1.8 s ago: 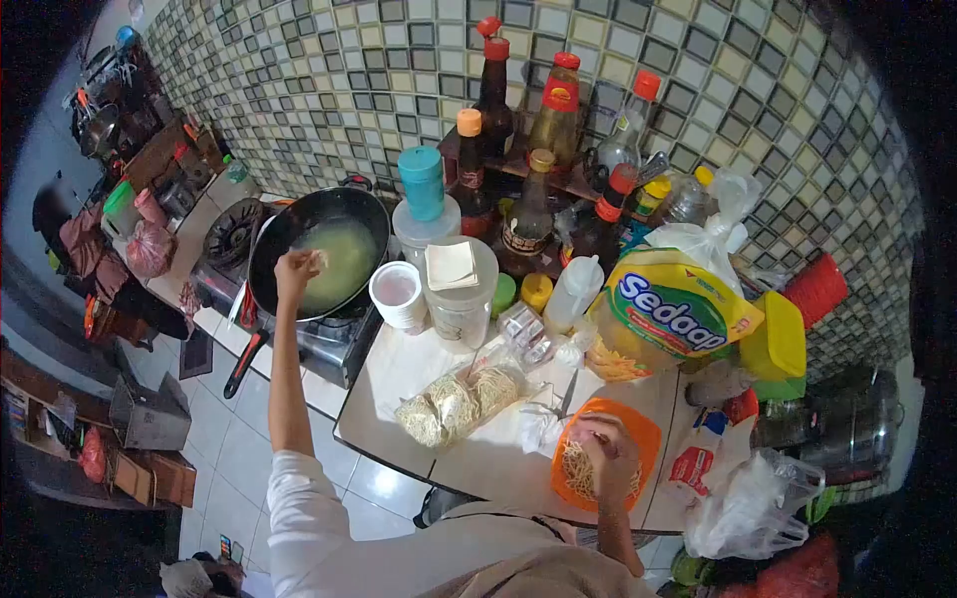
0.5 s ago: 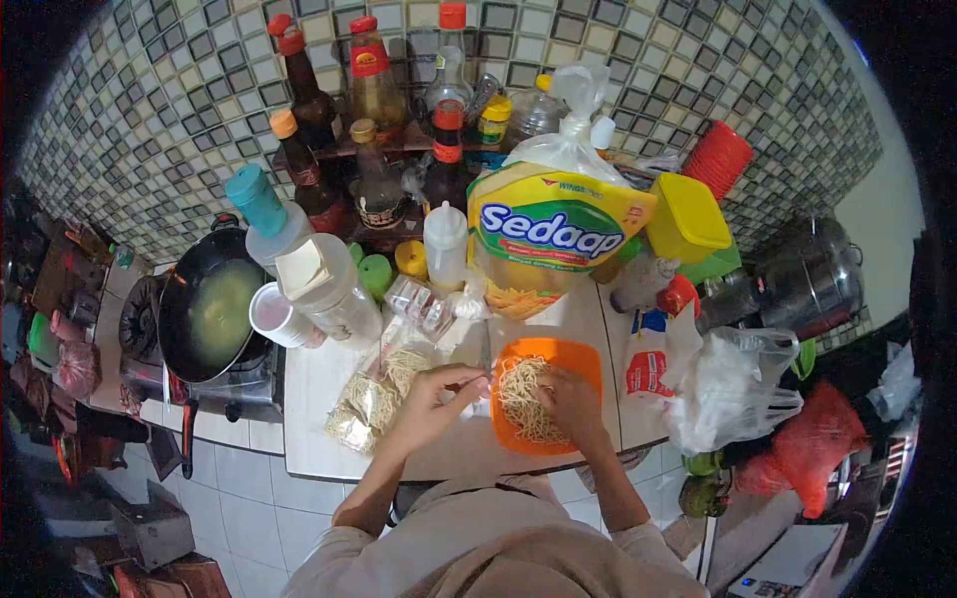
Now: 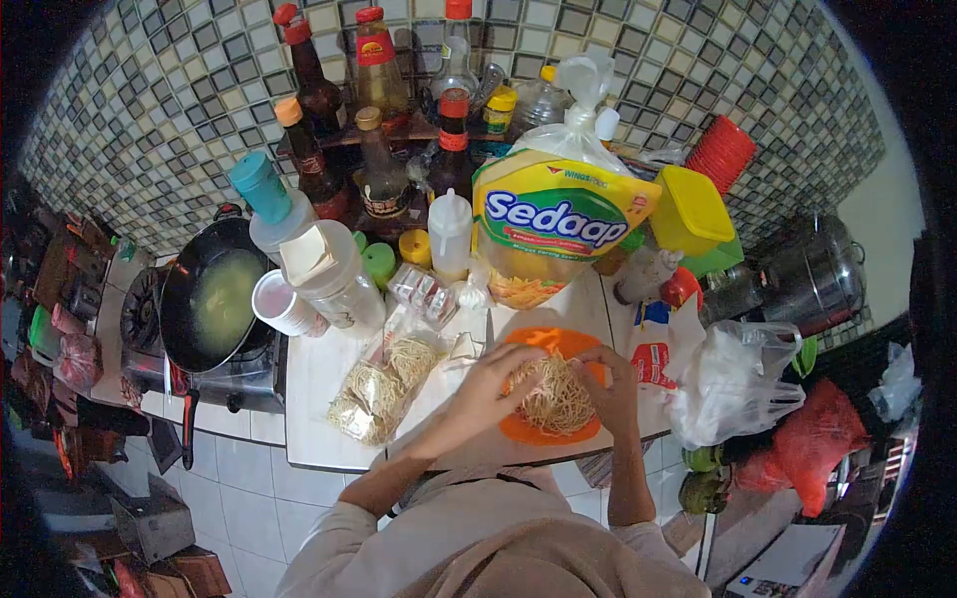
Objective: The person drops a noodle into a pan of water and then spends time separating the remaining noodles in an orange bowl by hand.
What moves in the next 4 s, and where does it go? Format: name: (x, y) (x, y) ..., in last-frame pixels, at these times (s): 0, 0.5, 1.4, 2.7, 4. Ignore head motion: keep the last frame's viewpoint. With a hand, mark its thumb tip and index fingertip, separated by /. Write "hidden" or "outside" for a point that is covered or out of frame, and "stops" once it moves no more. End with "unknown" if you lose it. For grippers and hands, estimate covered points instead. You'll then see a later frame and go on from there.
pale yellow noodle strand: (559, 363) (572, 372) (631, 354) (543, 358) (541, 383)
left hand: (537, 377)/(542, 354) (560, 384)/(563, 373) (608, 354)/(623, 342) (548, 362)/(564, 364) (525, 381)/(539, 391)
right hand: (578, 364)/(581, 363) (630, 361)/(627, 360) (648, 357)/(637, 347) (547, 381)/(550, 366) (556, 380)/(559, 369)

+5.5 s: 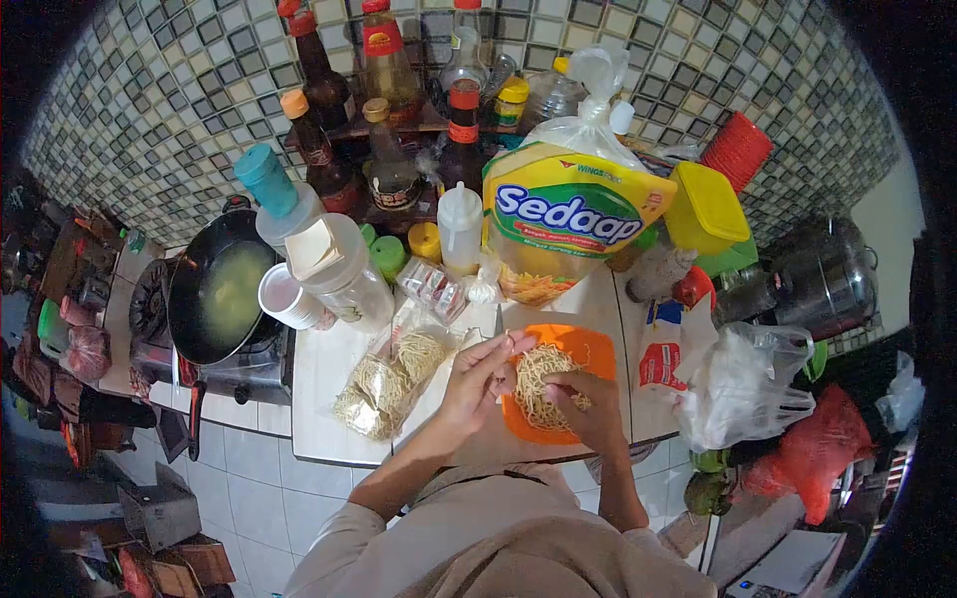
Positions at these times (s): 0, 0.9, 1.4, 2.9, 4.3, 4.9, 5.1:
pale yellow noodle strand: (523, 359) (528, 363) (550, 387) (530, 370) (534, 400) (546, 387) (542, 392)
left hand: (502, 342)/(520, 333) (515, 357)/(536, 353) (533, 390)/(543, 382) (520, 366)/(535, 363) (533, 386)/(540, 387) (537, 396)/(550, 393) (536, 397)/(549, 387)
right hand: (550, 391)/(550, 381) (551, 381)/(554, 370) (557, 384)/(562, 375) (545, 383)/(553, 373) (541, 409)/(542, 393) (546, 380)/(542, 374) (551, 381)/(547, 378)

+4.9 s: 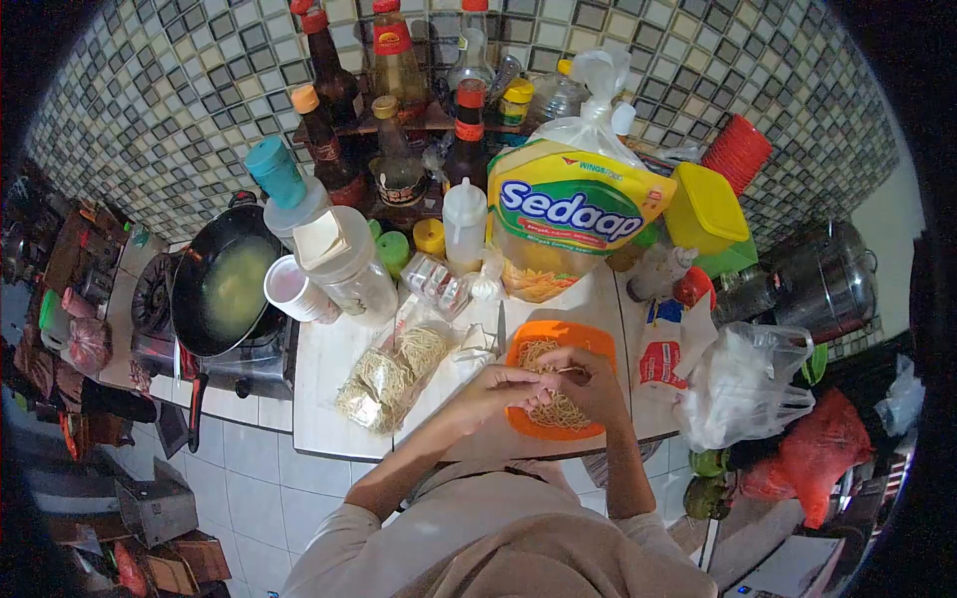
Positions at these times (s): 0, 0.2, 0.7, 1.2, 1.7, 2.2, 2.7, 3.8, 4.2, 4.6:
pale yellow noodle strand: (547, 380) (544, 386) (544, 389) (548, 387) (527, 358) (536, 371) (533, 387) (536, 356) (543, 354) (547, 363)
left hand: (539, 388)/(551, 386) (538, 390)/(551, 381) (537, 391)/(549, 386) (540, 394)/(552, 390) (523, 357)/(536, 353) (530, 372)/(537, 368) (533, 380)/(546, 385) (530, 368)/(537, 359) (537, 362)/(545, 361) (540, 368)/(550, 362)
right hand: (548, 373)/(543, 368) (552, 374)/(549, 372) (548, 385)/(553, 368) (548, 382)/(547, 364) (536, 373)/(539, 365) (539, 382)/(546, 373) (548, 383)/(551, 376) (550, 364)/(539, 348) (553, 365)/(549, 347) (550, 372)/(548, 357)

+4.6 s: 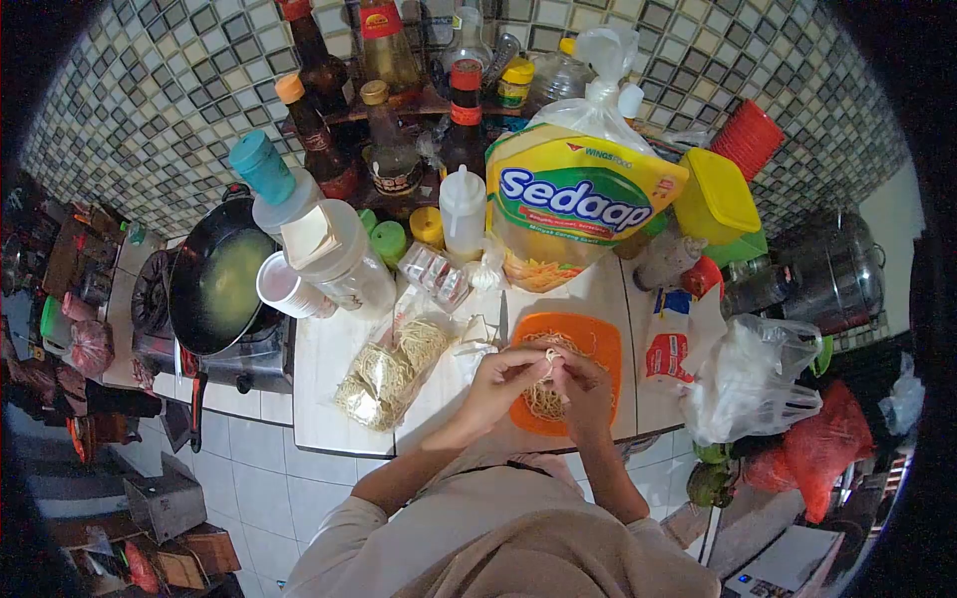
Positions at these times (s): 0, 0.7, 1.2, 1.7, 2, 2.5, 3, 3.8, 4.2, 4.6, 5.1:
pale yellow noodle strand: (550, 360) (522, 385) (223, 277) hidden hidden hidden hidden hidden hidden hidden hidden
pale yellow noodle strand: hidden hidden hidden hidden hidden (560, 359) (560, 363) (542, 363) (548, 376) (533, 353) (558, 381)
left hand: (543, 366)/(553, 360) (517, 374)/(524, 359) (215, 280)/(212, 275) (212, 294)/(215, 290) (337, 355)/(355, 358) (544, 376)/(553, 361) (535, 374)/(551, 378) (530, 364)/(538, 351) (534, 364)/(550, 358) (518, 349)/(531, 339) (548, 388)/(563, 381)
right hand: (554, 369)/(552, 353) (531, 386)/(518, 371) (544, 373)/(534, 353) (565, 365)/(558, 344) (553, 374)/(556, 344) (573, 364)/(571, 348) (586, 361)/(587, 349) (553, 387)/(552, 375) (571, 374)/(569, 361) (561, 387)/(561, 375) (573, 375)/(569, 360)

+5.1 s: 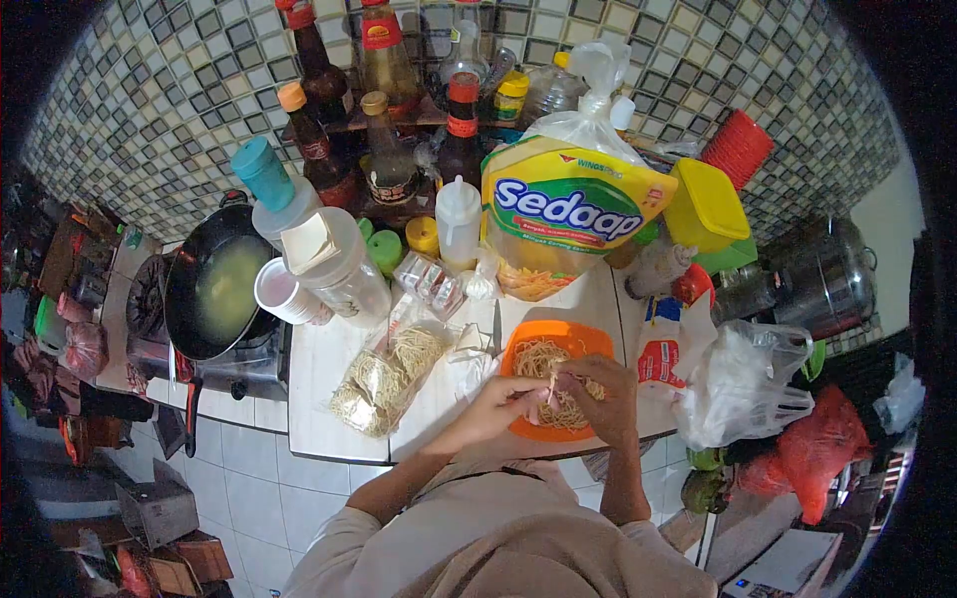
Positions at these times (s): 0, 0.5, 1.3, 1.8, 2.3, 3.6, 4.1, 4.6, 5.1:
pale yellow noodle strand: (552, 386) (532, 372) (535, 365) (533, 376) (546, 380) hidden hidden hidden hidden
pale yellow noodle strand: hidden hidden hidden hidden hidden hidden hidden (565, 358) (586, 362)
left hand: (542, 393)/(556, 387) (528, 372)/(548, 366) (524, 371)/(536, 362) (526, 379)/(531, 370) (532, 389)/(542, 389) (181, 279)/(177, 281) (165, 310)/(176, 298) (526, 380)/(530, 370) (570, 384)/(576, 363)
right hand: (566, 380)/(562, 365) (551, 384)/(552, 368) (537, 386)/(540, 374) (543, 385)/(546, 377) (545, 387)/(545, 368) (548, 377)/(549, 357) (554, 368)/(559, 356) (575, 363)/(580, 356) (602, 366)/(604, 366)

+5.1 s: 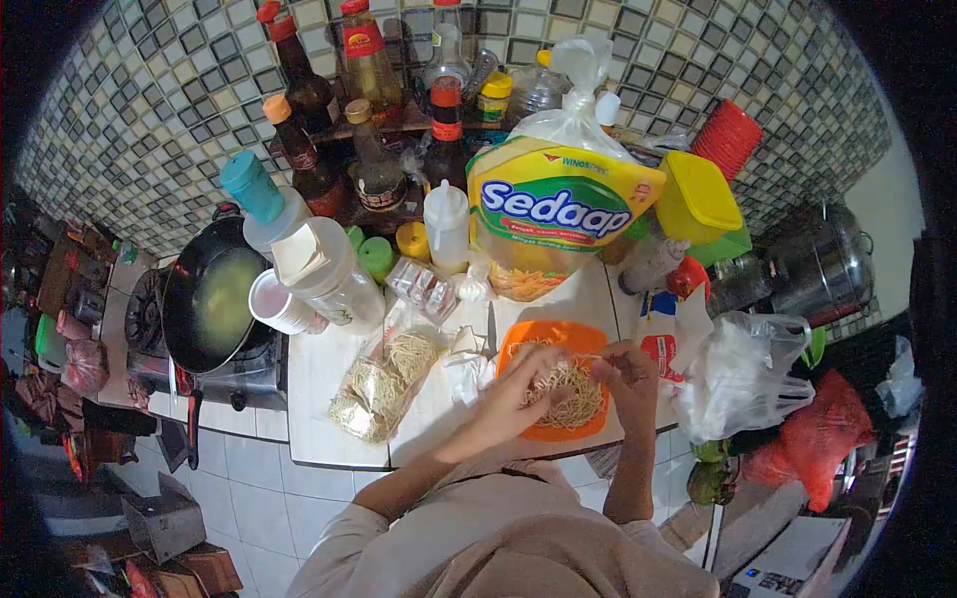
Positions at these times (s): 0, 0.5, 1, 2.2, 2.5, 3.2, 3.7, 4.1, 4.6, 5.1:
pale yellow noodle strand: (580, 360) (593, 362) (585, 356) (545, 387) (543, 383) (541, 397) (517, 366) (523, 374) (531, 378) (519, 369)
left hand: (564, 384)/(569, 362) (542, 395)/(552, 390) (546, 390)/(550, 365) (536, 390)/(541, 413) (532, 392)/(542, 407) (534, 415)/(545, 421) (512, 369)/(527, 361) (516, 379)/(526, 371) (521, 391)/(529, 381) (507, 367)/(529, 362)
right hand: (596, 365)/(598, 364) (640, 343)/(640, 343) (626, 353)/(626, 351) (558, 383)/(554, 355) (556, 384)/(547, 372) (558, 370)/(564, 361) (527, 392)/(531, 382) (544, 385)/(539, 373) (544, 381)/(537, 376) (529, 389)/(521, 382)

